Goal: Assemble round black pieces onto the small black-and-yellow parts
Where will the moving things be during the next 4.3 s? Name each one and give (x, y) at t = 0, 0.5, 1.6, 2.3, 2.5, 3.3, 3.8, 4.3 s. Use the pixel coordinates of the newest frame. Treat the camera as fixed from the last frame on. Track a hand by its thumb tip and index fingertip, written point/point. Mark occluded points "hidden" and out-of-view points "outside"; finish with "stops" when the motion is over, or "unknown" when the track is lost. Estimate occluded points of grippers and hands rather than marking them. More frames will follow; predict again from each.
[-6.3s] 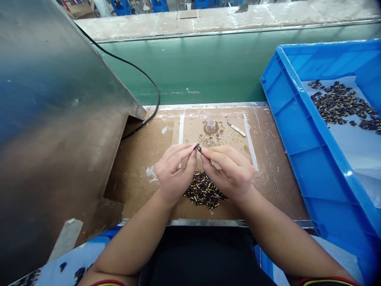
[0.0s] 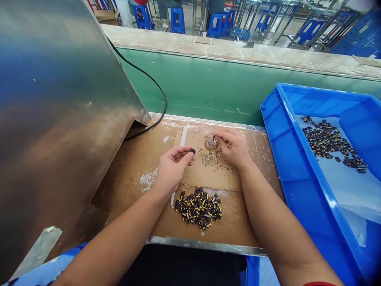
round black piece: (193, 151) (193, 152) (196, 158) (194, 156) (194, 156) (197, 157) (198, 159) (201, 161)
small black-and-yellow part: (214, 137) (215, 136) (209, 165) (214, 164) (212, 159) (203, 164) stops
left hand: (195, 154)/(192, 149) (195, 153)/(192, 149) (198, 160)/(197, 158) (194, 159)/(192, 151) (196, 156)/(196, 151) (199, 160)/(197, 157) (199, 161)/(198, 159) (200, 164)/(200, 159)
right hand: (218, 137)/(211, 135) (220, 135)/(214, 132) (213, 162)/(212, 159) (216, 161)/(215, 159) (214, 163)/(212, 156) (206, 170)/(204, 162) stops

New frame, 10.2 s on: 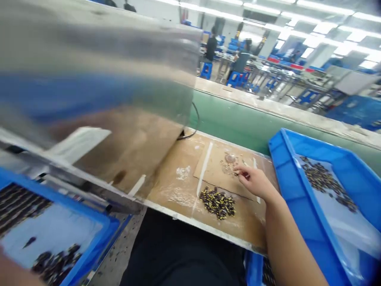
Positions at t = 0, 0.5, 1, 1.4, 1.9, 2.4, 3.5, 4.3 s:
round black piece: hidden (231, 169) (222, 159) (223, 162) (221, 162) (222, 162) (221, 158) (225, 160)
small black-and-yellow part: (235, 170) (254, 159) (238, 152) (235, 152) (234, 153) (234, 153) (236, 163) (232, 163)
right hand: (240, 177)/(233, 173) (255, 157)/(250, 158) (242, 152)/(239, 149) (238, 153)/(235, 150) (237, 153)/(234, 151) (237, 153)/(234, 151) (240, 161)/(240, 161) (233, 167)/(234, 162)

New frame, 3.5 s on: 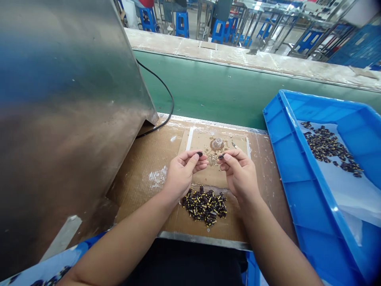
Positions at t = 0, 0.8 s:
right hand: (225, 154)/(226, 153) (216, 165)/(217, 158)

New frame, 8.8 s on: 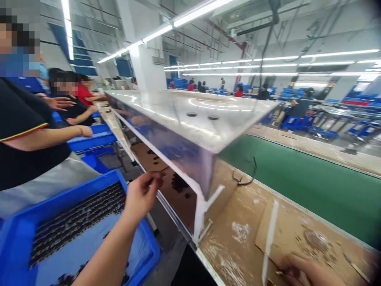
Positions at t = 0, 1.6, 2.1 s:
small black-and-yellow part: hidden (318, 243) (334, 238)

